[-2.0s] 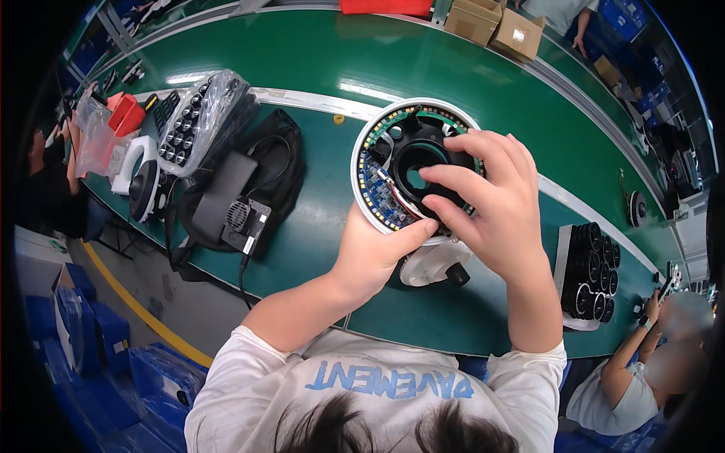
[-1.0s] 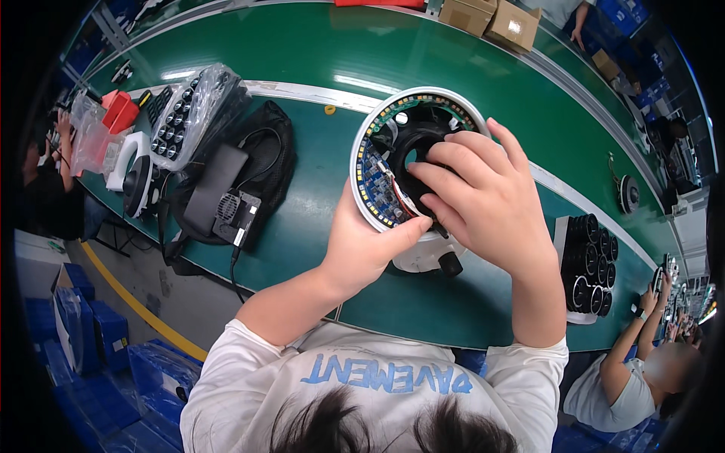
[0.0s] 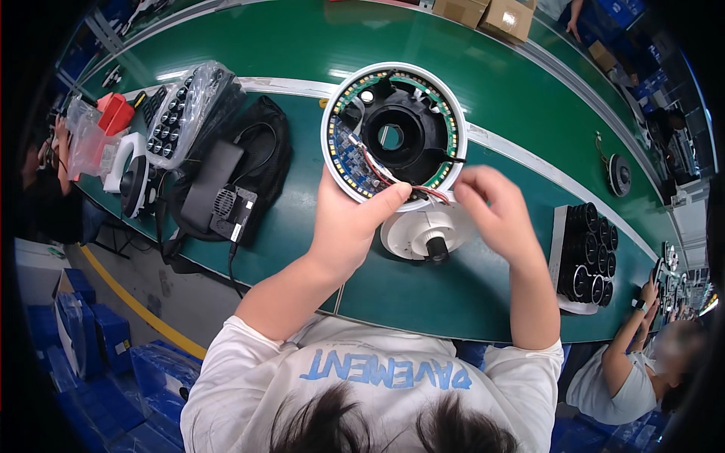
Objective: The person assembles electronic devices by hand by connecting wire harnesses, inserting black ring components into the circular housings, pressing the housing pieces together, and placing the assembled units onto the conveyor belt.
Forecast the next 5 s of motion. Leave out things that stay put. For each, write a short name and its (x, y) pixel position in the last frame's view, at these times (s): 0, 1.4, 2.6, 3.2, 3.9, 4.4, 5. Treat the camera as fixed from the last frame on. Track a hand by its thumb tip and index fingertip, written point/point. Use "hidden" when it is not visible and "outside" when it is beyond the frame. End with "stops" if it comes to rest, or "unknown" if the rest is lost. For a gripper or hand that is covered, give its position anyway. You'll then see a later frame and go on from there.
round housing with LED ring: (393, 136) (441, 200) (463, 234) (462, 235) (455, 221) (470, 232) (480, 269)
white base plate with motor: (424, 226) (542, 280) (507, 267) (493, 254) (478, 250) (480, 240) (488, 300)
black plastic ring insert: (393, 136) (442, 198) (467, 236) hidden hidden hidden hidden
left hand: (407, 189)/(384, 141) (433, 254)/(423, 201) (460, 284)/(449, 230) (453, 299)/(456, 221) (460, 274)/(456, 216) (447, 258)/(454, 212) (441, 312)/(468, 260)
right hand: (467, 189)/(465, 182) (509, 269)/(510, 243) (522, 296)/(537, 250) (518, 281)/(532, 229) (480, 280)/(523, 234) (516, 288)/(526, 222) (538, 290)/(520, 247)

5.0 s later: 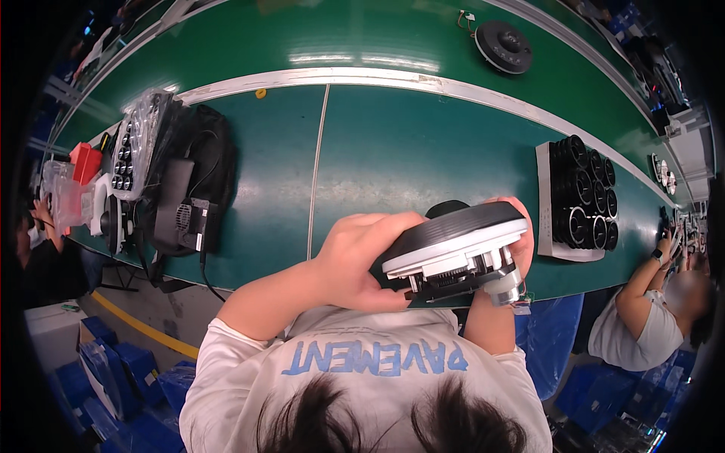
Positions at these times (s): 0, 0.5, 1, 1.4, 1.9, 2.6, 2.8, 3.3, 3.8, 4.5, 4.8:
round housing with LED ring: (450, 230) (444, 194) (428, 196) (449, 206) (445, 205) (425, 198) (422, 202) (418, 135) (449, 13) (420, 21) hidden
white base plate with motor: (455, 267) (452, 232) (445, 226) (462, 237) (457, 236) (430, 200) (426, 205) (420, 130) (455, 30) hidden hidden
left hand: (412, 286)/(426, 223) (416, 273)/(418, 201) (414, 259)/(406, 197) (421, 309)/(432, 178) (422, 276)/(429, 184) (404, 221)/(405, 165) (402, 219)/(407, 170) (393, 129)/(401, 121) (428, 35)/(446, 6) (419, 50)/(410, 20) (193, 164)/(261, 104)
right hand: (524, 246)/(499, 197) (517, 224)/(495, 186) (432, 266)/(493, 191) (446, 266)/(499, 221) (444, 261)/(492, 223) (495, 189)/(467, 172) (489, 193)/(457, 173) (506, 173)/(461, 167) (408, 209)/(403, 209) (427, 205)/(419, 199) (578, 346)/(531, 357)

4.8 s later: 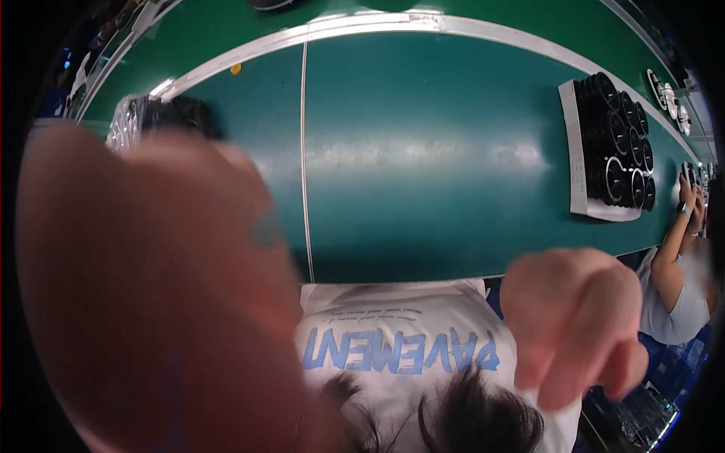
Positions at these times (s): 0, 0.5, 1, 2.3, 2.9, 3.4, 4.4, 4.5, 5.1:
left hand: (101, 101)/(213, 17) (249, 372)/(318, 192) outside/(502, 234) unknown
right hand: (629, 356)/(576, 363) (584, 441)/outside outside unknown

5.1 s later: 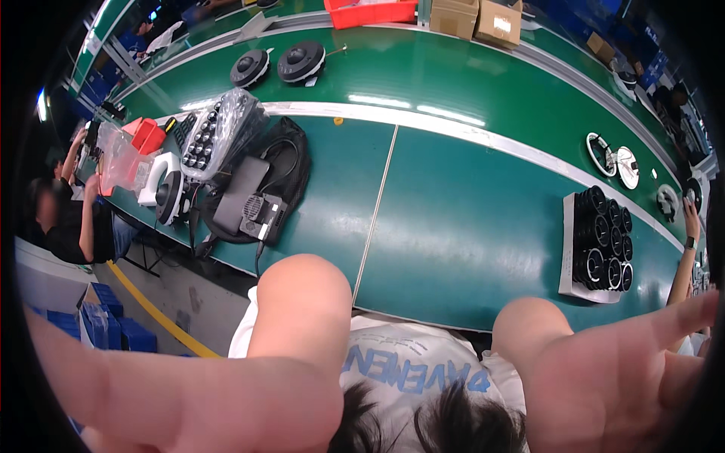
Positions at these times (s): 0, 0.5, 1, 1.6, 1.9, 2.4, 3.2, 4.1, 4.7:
round housing with LED ring: (600, 154) (600, 154) (600, 154) (579, 142) (584, 100) (491, 17) (515, 114) (430, 124) (404, 126)
white base plate with motor: (628, 168) (628, 168) (628, 168) (628, 168) (610, 148) (507, 143) (464, 223) (464, 223) (398, 268)
left hand: outside (332, 325)/(328, 285) (565, 169)/(562, 169) (546, 130)/(537, 130) (551, 78)/(542, 76) outside (440, 188)/(460, 141) (405, 193)/(394, 160) (401, 189)/(374, 153)

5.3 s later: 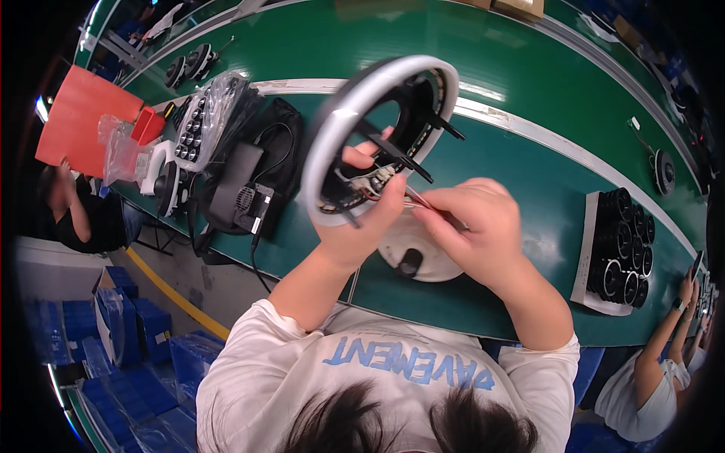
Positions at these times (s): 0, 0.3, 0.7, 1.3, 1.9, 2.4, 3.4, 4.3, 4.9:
round housing with LED ring: (379, 140) (393, 128) (392, 129) (384, 129) (382, 126) (382, 128) (431, 152) (423, 151) (442, 181)
white base plate with motor: (419, 243) (419, 243) (419, 243) (425, 213) (447, 207) (447, 206) (458, 242) (468, 243) (504, 225)
black plastic ring insert: (641, 291) (641, 291) (641, 291) (641, 291) (641, 289) (622, 295) (426, 150) (423, 150) (443, 178)
left hand: (401, 175)/(366, 154) (414, 191)/(382, 150) (413, 192)/(384, 152) (401, 186)/(370, 142) (384, 176)/(366, 133) (385, 175)/(366, 137) (437, 215)/(416, 154) (431, 205)/(411, 151) (444, 246)/(431, 191)
right hand: (422, 215)/(425, 206) (441, 202)/(441, 191) (450, 196)/(446, 186) (443, 193)/(440, 180) (633, 294)/(643, 287) (619, 292)/(624, 289) (463, 195)/(439, 178) (506, 265)/(500, 262) (489, 249)/(466, 230)

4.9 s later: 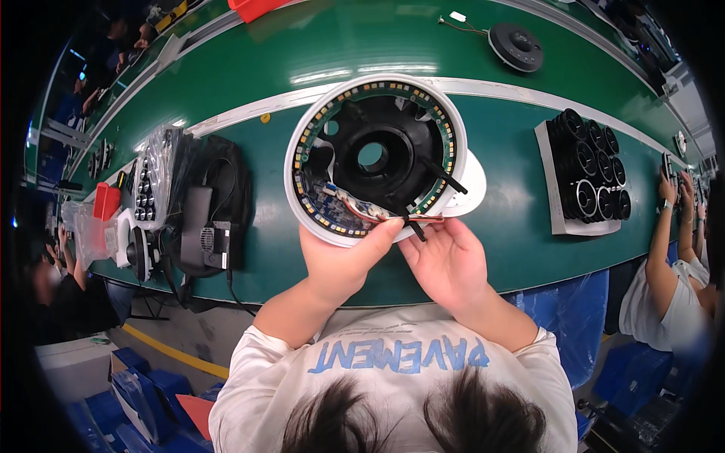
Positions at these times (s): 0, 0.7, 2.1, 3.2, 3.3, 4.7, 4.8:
round housing with LED ring: (375, 160) (421, 187) (432, 193) (435, 190) (434, 190) hidden hidden
white base plate with motor: (459, 185) (501, 204) (472, 218) (477, 206) (477, 206) (442, 186) (444, 185)
black plastic ring insert: (373, 156) (423, 184) hidden hidden hidden hidden hidden
left hand: (397, 222)/(368, 173) (434, 239)/(400, 186) (457, 263)/(411, 186) (443, 268)/(428, 186) (444, 268)/(428, 185) (397, 188)/(417, 175) (401, 188)/(420, 177)
right hand: (451, 212)/(422, 201) (533, 240)/(529, 193) (475, 233)/(522, 174) (504, 223)/(523, 163) (503, 223)/(523, 162) (447, 190)/(430, 169) (446, 187)/(428, 165)

